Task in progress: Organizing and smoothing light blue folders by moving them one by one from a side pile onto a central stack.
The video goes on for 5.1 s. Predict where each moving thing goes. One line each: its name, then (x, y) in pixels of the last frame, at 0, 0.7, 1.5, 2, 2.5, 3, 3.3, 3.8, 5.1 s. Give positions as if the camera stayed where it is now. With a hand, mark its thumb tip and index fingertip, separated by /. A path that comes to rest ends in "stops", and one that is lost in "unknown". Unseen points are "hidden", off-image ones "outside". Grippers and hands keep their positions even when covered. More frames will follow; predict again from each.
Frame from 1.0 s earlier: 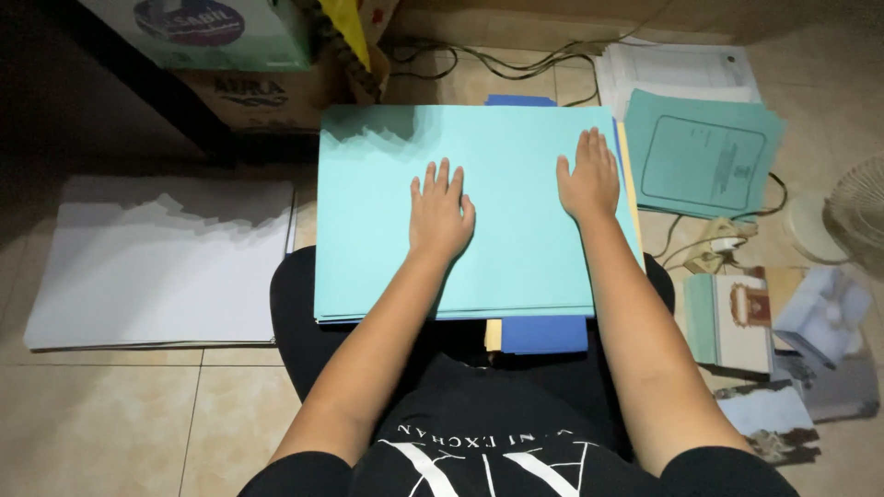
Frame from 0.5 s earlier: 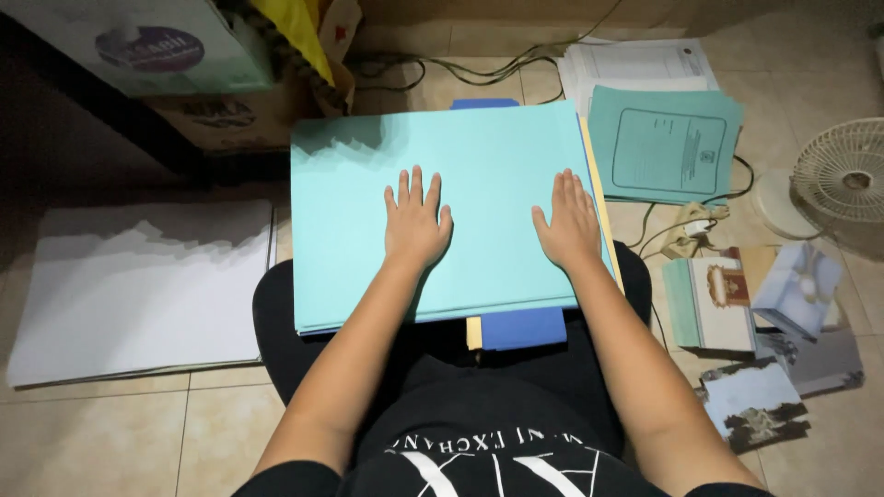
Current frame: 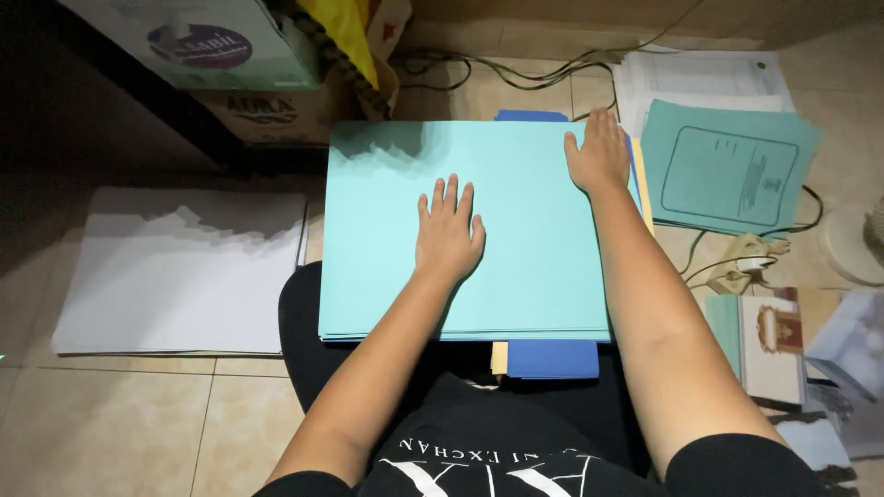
left hand: (478, 220)/(470, 189) (496, 286)/(491, 249) (495, 188)/(479, 158) (482, 204)/(477, 174) stops
right hand: (567, 132)/(595, 114) (573, 183)/(600, 162) (575, 183)/(600, 162) (499, 212)/(514, 177) (551, 161)/(575, 138) (553, 180)/(572, 153) (511, 176)/(520, 143) (539, 155)/(560, 134) (535, 166)/(556, 143)

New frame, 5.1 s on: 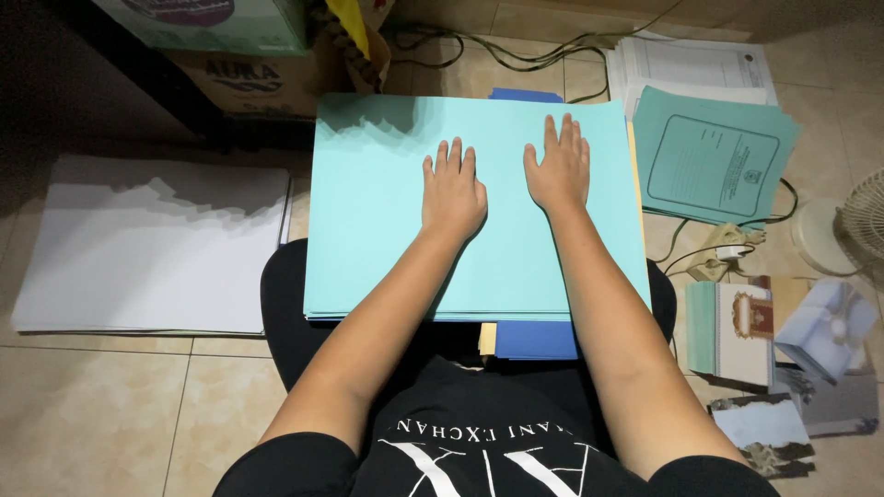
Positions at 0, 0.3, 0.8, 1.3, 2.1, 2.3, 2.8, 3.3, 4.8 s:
left hand: (473, 180)/(471, 152) (473, 180)/(471, 153) (473, 180)/(471, 152) (474, 180)/(471, 153) (474, 180)/(472, 152) (475, 179)/(472, 151) (475, 179)/(473, 151) (475, 179)/(473, 151) (493, 186)/(476, 150)

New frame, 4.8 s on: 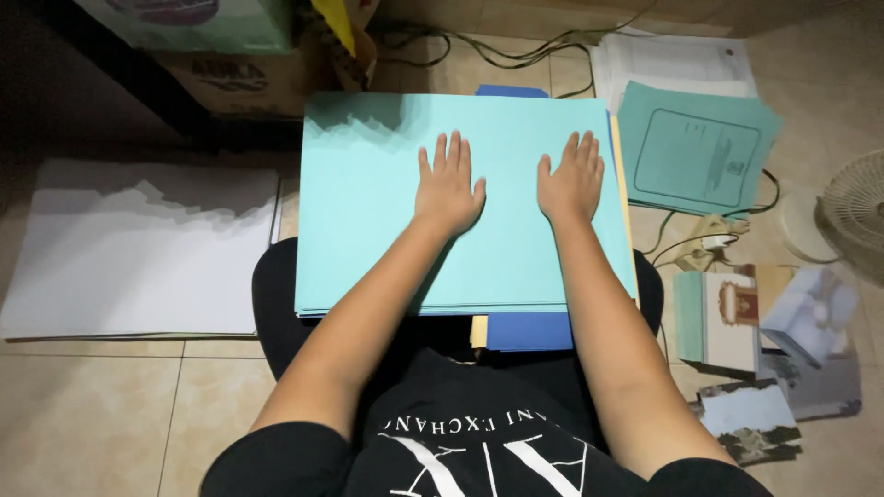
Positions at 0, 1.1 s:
left hand: (483, 182)/(465, 146) (518, 179)/(494, 142)

